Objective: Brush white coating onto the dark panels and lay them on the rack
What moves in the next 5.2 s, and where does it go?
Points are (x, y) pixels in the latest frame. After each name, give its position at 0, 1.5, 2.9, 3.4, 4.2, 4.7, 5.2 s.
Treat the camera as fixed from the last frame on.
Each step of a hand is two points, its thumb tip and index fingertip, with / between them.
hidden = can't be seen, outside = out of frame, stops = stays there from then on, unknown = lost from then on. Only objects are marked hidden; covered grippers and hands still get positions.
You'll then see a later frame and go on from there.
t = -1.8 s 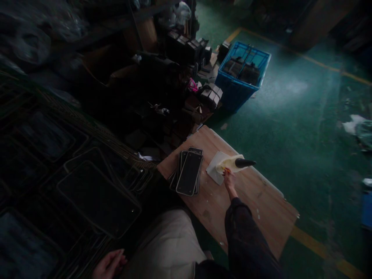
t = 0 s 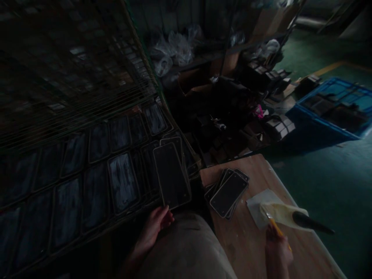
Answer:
orange-handled brush: hidden (166, 195) (150, 197) (159, 153) (158, 184) (164, 194) (166, 203)
dark rectangular panel: (171, 175) (166, 174) (160, 173) stops
left hand: (168, 207)/(169, 211) (151, 206)/(153, 208) (150, 205)/(150, 207) (152, 206)/(151, 207) (150, 206)/(151, 208) (153, 206)/(154, 208) (156, 206)/(156, 208)

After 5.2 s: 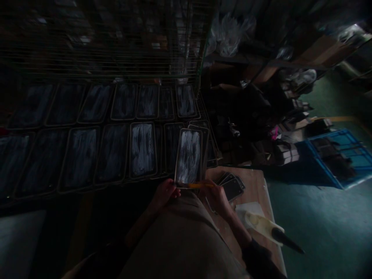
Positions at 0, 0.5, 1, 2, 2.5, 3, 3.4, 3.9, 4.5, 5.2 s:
orange-handled brush: (196, 186) (213, 163) (224, 144) hidden hidden (225, 145) (212, 139) (211, 133) (205, 169) (205, 140)
dark rectangular panel: (189, 158) (192, 157) (193, 151) (180, 94) (173, 92) (170, 95) stops
left hand: (178, 185)/(176, 186) (182, 183)/(179, 183) (178, 172)/(178, 164) (165, 96)/(167, 90) (170, 105)/(164, 105) (169, 110)/(165, 109) (166, 108)/(165, 110) (177, 173)/(172, 176) (180, 171)/(178, 174) (181, 173)/(178, 173)
right hand: (204, 184)/(199, 186) (219, 168)/(215, 164) (227, 151)/(225, 146) unknown

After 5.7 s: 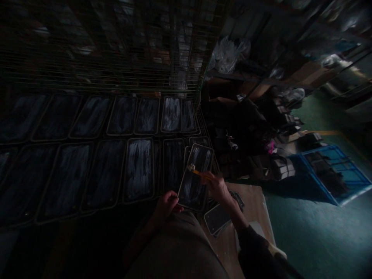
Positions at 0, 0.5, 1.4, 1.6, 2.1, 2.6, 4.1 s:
orange-handled brush: (199, 173) (214, 162) (205, 167) (202, 192) (211, 209) (216, 191) (219, 163)
right hand: (205, 179)/(199, 175) (221, 165)/(217, 163) (209, 174)/(204, 170) (207, 202)/(202, 198) (218, 207)/(212, 207) (222, 195)/(218, 191) (223, 166)/(220, 164)

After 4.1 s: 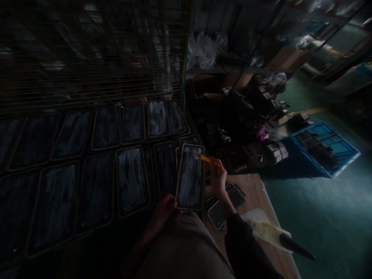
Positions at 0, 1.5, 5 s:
orange-handled brush: (208, 160) (237, 176) (267, 234)
dark rectangular panel: (191, 176) (195, 180) (178, 114)
left hand: (179, 201)/(176, 202) (179, 196)/(178, 187) (199, 217)/(189, 214)
right hand: (212, 162)/(209, 160) (245, 179)/(241, 176) (268, 239)/(265, 236)

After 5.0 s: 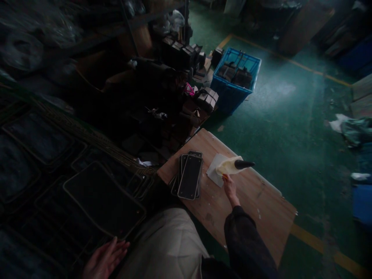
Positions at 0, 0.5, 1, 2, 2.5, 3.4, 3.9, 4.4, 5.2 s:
orange-handled brush: (222, 174) (227, 177) (223, 181) (49, 181) (66, 195) (25, 191) (45, 230) (55, 243) (41, 183)
dark rectangular panel: (105, 199) (105, 199) (105, 201) (97, 203) (86, 211) (89, 208) (85, 209) (84, 209) (91, 203)
left hand: (118, 242)/(118, 242) (122, 241)/(116, 241) (110, 236)/(110, 235) (94, 243)/(100, 245) (82, 252)/(89, 254) (88, 249)/(94, 248) (81, 252)/(89, 249) (81, 253)/(89, 248) (89, 248)/(95, 242)
right hand: (223, 177)/(222, 176) (230, 174)/(228, 176) (228, 178)/(226, 181) (53, 184)/(56, 178) (69, 200)/(67, 196) (25, 194)/(31, 187) (50, 231)/(50, 228) (63, 242)/(61, 238) (49, 186)/(49, 181)

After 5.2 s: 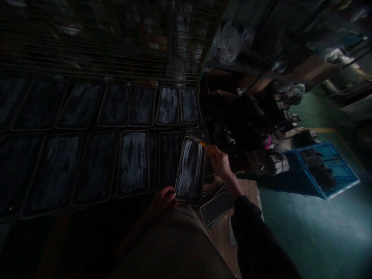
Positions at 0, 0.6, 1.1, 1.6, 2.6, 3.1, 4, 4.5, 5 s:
orange-handled brush: (205, 145) (208, 150) (203, 203) (209, 188) (225, 189) (217, 189) (230, 192) (240, 184) (213, 151)
dark rectangular panel: (190, 168) (190, 168) (191, 169) (192, 171) (195, 169) (170, 149) (167, 156) stops
dark rectangular panel: hidden hidden hidden hidden hidden (193, 174) (201, 175) (201, 170) (197, 172)
left hand: (177, 193)/(175, 191) (179, 193)/(176, 192) (179, 196)/(176, 194) (179, 198)/(177, 194) (181, 191)/(183, 181) (163, 173)/(162, 165) (181, 204)/(174, 197) (196, 194)/(191, 195) (191, 194)/(187, 196)
right hand: (208, 151)/(205, 146) (212, 155)/(208, 151) (212, 209)/(204, 204) (217, 197)/(210, 191) (212, 200)/(209, 196) (202, 196)/(203, 193) (212, 196)/(214, 194) (234, 201)/(228, 190) (214, 157)/(210, 151)

